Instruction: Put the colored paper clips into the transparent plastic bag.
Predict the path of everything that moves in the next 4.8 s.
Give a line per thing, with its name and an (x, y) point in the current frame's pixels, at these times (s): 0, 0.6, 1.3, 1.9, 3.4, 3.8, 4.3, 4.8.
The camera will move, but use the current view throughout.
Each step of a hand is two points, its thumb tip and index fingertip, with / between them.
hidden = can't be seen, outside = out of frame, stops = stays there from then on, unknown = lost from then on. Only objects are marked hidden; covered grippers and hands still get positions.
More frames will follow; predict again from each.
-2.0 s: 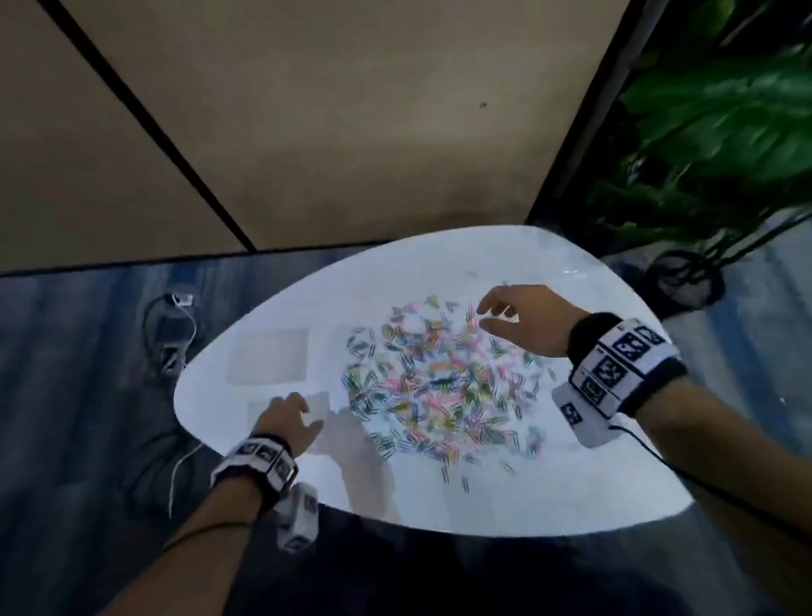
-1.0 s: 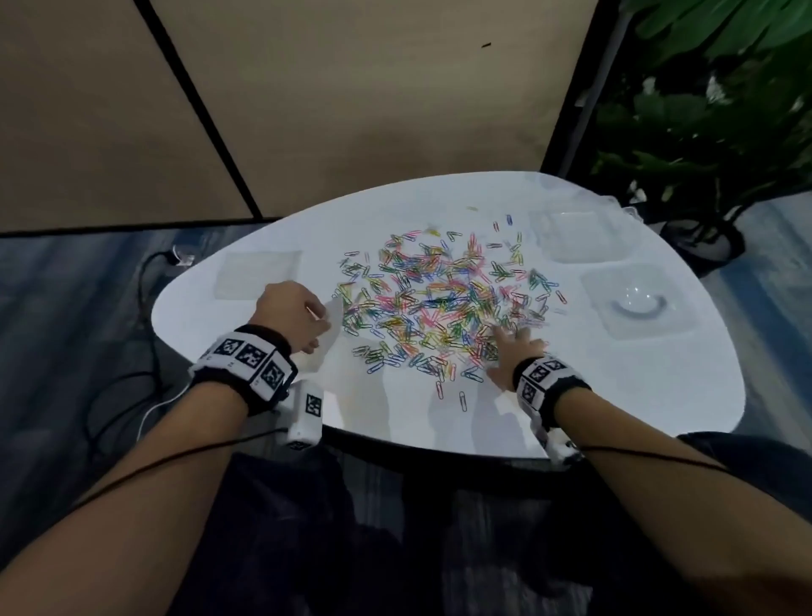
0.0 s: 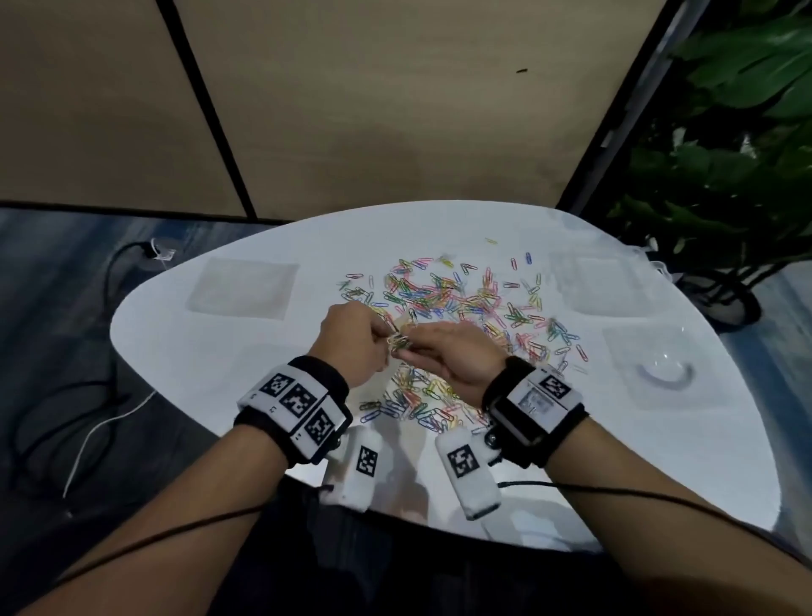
left hand: (378, 343)/(390, 346) (376, 330)/(387, 330) (363, 338)/(377, 342) (375, 348)/(388, 348) (384, 337)/(398, 339) (373, 347)/(386, 348) (355, 340)/(369, 341) (366, 340)/(375, 340)
right hand: (404, 332)/(401, 337) (407, 345)/(394, 345) (537, 436)/(547, 386) (507, 423)/(490, 400) (435, 338)/(419, 335) (515, 481)/(533, 406) (470, 399)/(475, 371) (472, 358)/(473, 367)

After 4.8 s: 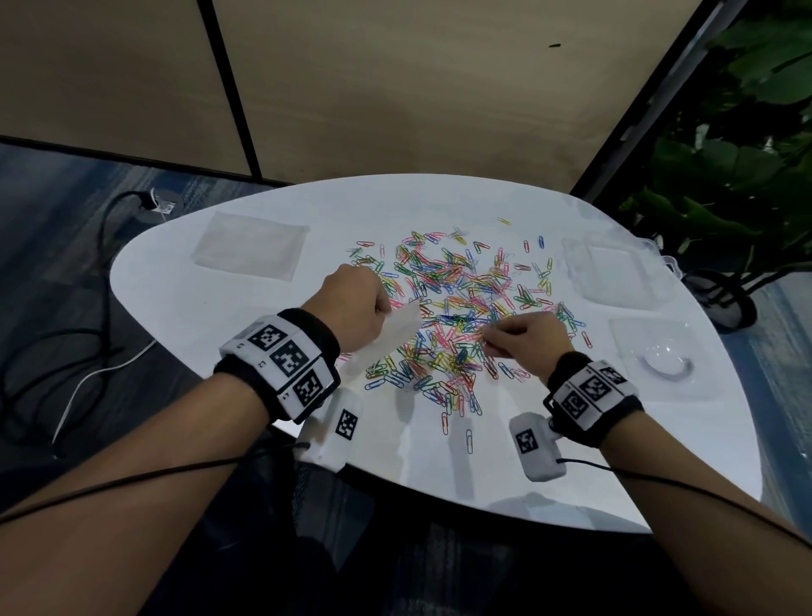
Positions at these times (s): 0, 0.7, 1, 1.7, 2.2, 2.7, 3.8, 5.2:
transparent plastic bag: (391, 334) (394, 369) (396, 367) (381, 337) (357, 336) (366, 344) (359, 332) (373, 362)
left hand: (382, 305)/(390, 306) (409, 315)/(416, 317) (403, 314)/(414, 322) (365, 308)/(382, 310) (340, 297)/(359, 298) (351, 324)/(367, 331) (346, 302)/(360, 307) (378, 310)/(392, 315)
right hand: (483, 334)/(484, 343) (413, 338)/(413, 337) (425, 335)/(410, 338) (454, 452)/(474, 398) (468, 376)/(454, 364) (453, 319)/(455, 316) (443, 426)/(451, 352) (394, 336)/(394, 324)

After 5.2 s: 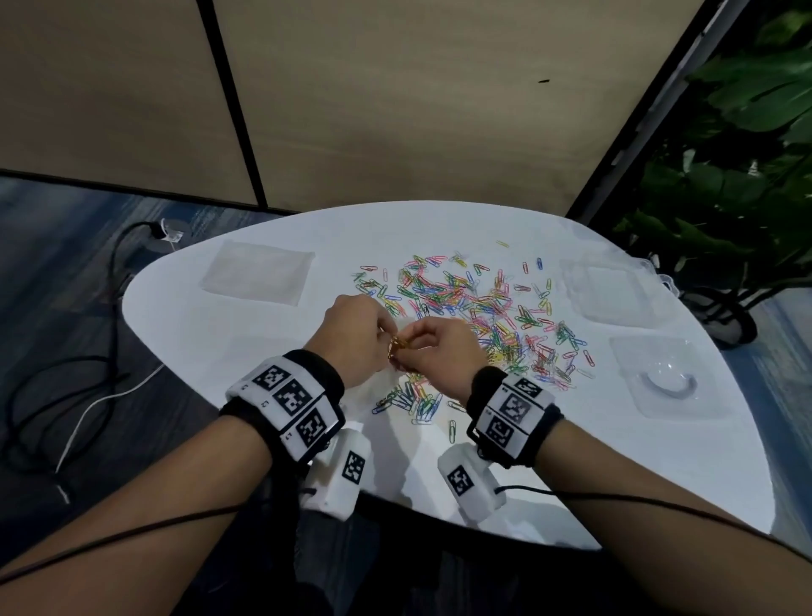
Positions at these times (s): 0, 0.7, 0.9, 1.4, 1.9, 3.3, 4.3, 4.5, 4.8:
transparent plastic bag: (379, 384) (370, 354) (367, 353) (365, 356) (367, 355) (373, 352) (361, 351) (368, 351) (364, 371)
left hand: (384, 332)/(397, 337) (353, 328)/(371, 323) (352, 326)/(371, 325) (350, 327)/(367, 328) (353, 326)/(372, 326) (351, 327)/(369, 325) (343, 321)/(360, 319) (348, 325)/(367, 324) (363, 325)/(380, 326)
right hand: (399, 358)/(399, 346) (471, 415)/(475, 361) (462, 450)/(471, 373) (432, 391)/(425, 364) (440, 351)/(440, 348) (419, 345)/(420, 334) (438, 356)/(438, 353) (411, 322)/(403, 314) (392, 344)/(383, 333)

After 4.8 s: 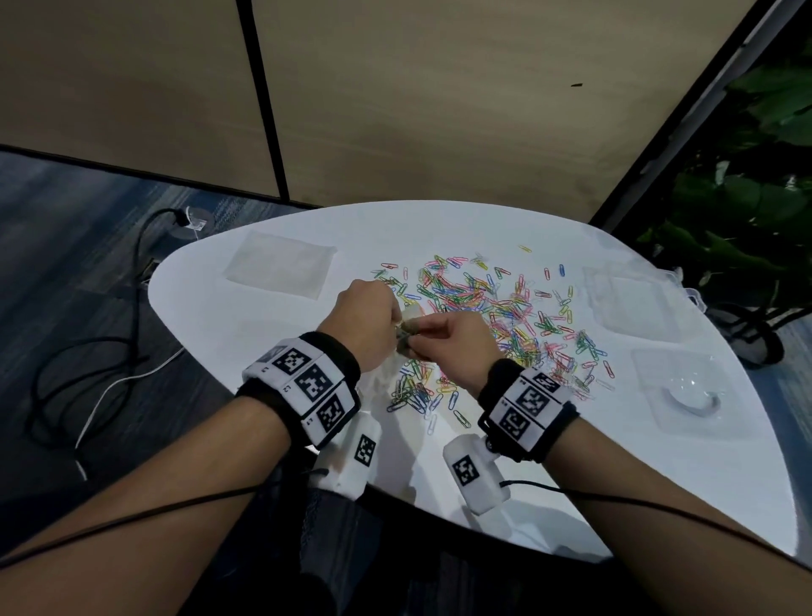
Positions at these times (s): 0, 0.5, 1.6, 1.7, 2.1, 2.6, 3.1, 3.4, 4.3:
transparent plastic bag: (384, 368) (383, 343) (327, 337) (330, 336) (335, 369) (322, 327) (308, 328) (312, 325) (322, 345)
left hand: (386, 322)/(402, 324) (363, 312)/(380, 311) (310, 309)/(325, 315) (313, 311)/(328, 320) (333, 324)/(349, 336) (301, 300)/(315, 304) (281, 299)/(297, 299) (283, 302)/(302, 302) (314, 300)/(330, 310)
right hand: (413, 343)/(404, 332) (445, 380)/(460, 334) (430, 356)/(431, 351) (424, 335)/(424, 329) (355, 338)/(359, 327) (387, 293)/(368, 291) (379, 334)/(376, 332) (392, 304)/(392, 304) (351, 311)/(337, 304)

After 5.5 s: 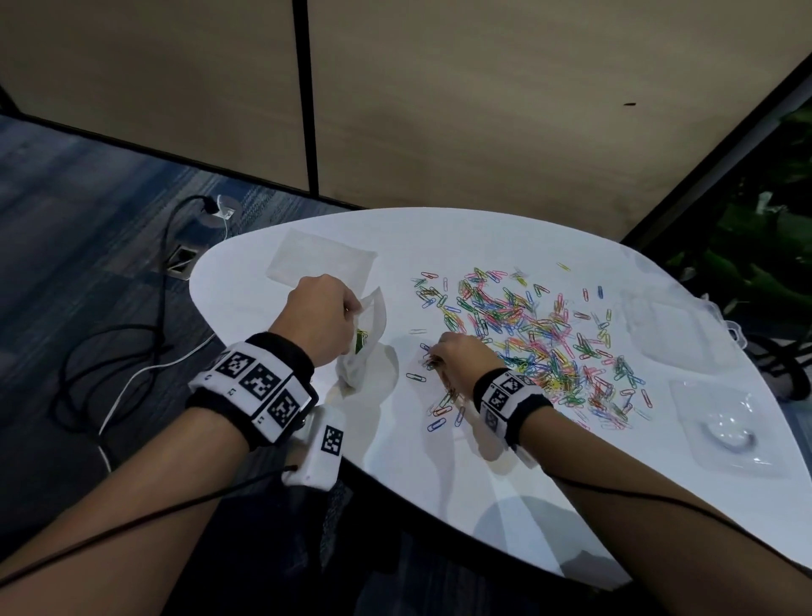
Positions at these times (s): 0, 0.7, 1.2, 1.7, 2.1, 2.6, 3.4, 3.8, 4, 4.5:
transparent plastic bag: (363, 338) (372, 354) (369, 332) (375, 336) (389, 341) (392, 367) (391, 339) (396, 338) (398, 342) (411, 349)
left hand: (344, 309)/(359, 312) (367, 314)/(380, 318) (346, 320)/(362, 319) (350, 318)/(368, 317) (365, 325)/(384, 320) (390, 330)/(404, 321) (368, 318)/(388, 315) (375, 323)/(391, 319) (377, 322)/(394, 323) (387, 330)/(405, 331)
right hand: (442, 357)/(438, 361) (389, 338)/(381, 321) (431, 313)/(415, 307) (452, 379)/(444, 385) (466, 340)/(464, 332) (407, 349)/(399, 335) (416, 420)/(404, 379) (482, 408)/(447, 375) (478, 394)/(464, 391) (464, 332)/(461, 322)

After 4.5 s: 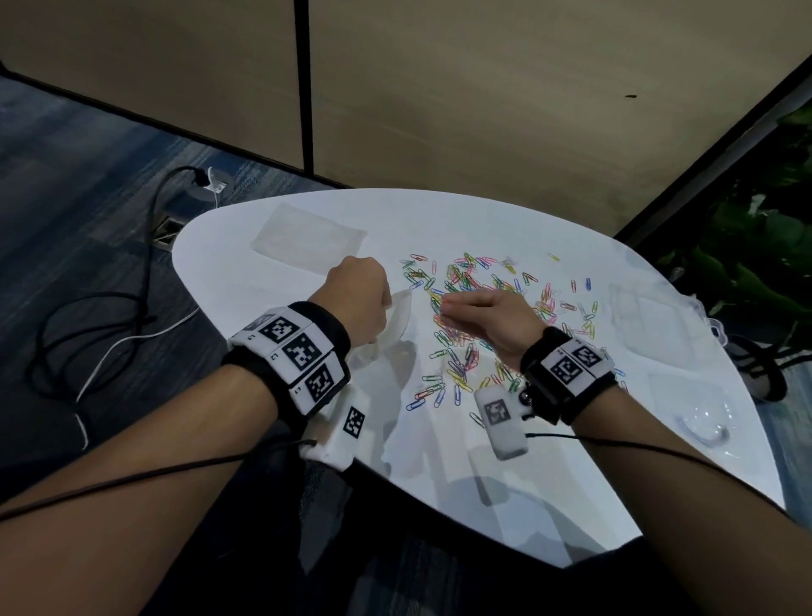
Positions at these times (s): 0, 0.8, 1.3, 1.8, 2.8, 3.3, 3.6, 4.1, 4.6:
transparent plastic bag: (392, 325) (388, 326) (393, 329) (400, 334) (415, 327) (406, 342) (415, 339) (439, 341) (428, 366)
left hand: (368, 304)/(387, 307) (370, 312)/(387, 308) (371, 306)/(389, 309) (382, 312)/(396, 319) (398, 303)/(414, 307) (402, 313)/(409, 300) (408, 304)/(419, 306) (431, 317)/(443, 323) (436, 317)/(449, 324)
right hand: (447, 311)/(445, 302) (420, 428)/(397, 406) (471, 379)/(452, 348) (489, 351)/(489, 342) (462, 330)/(453, 329) (490, 404)/(470, 371) (511, 384)/(491, 362) (530, 347)/(531, 343) (462, 339)/(450, 328)

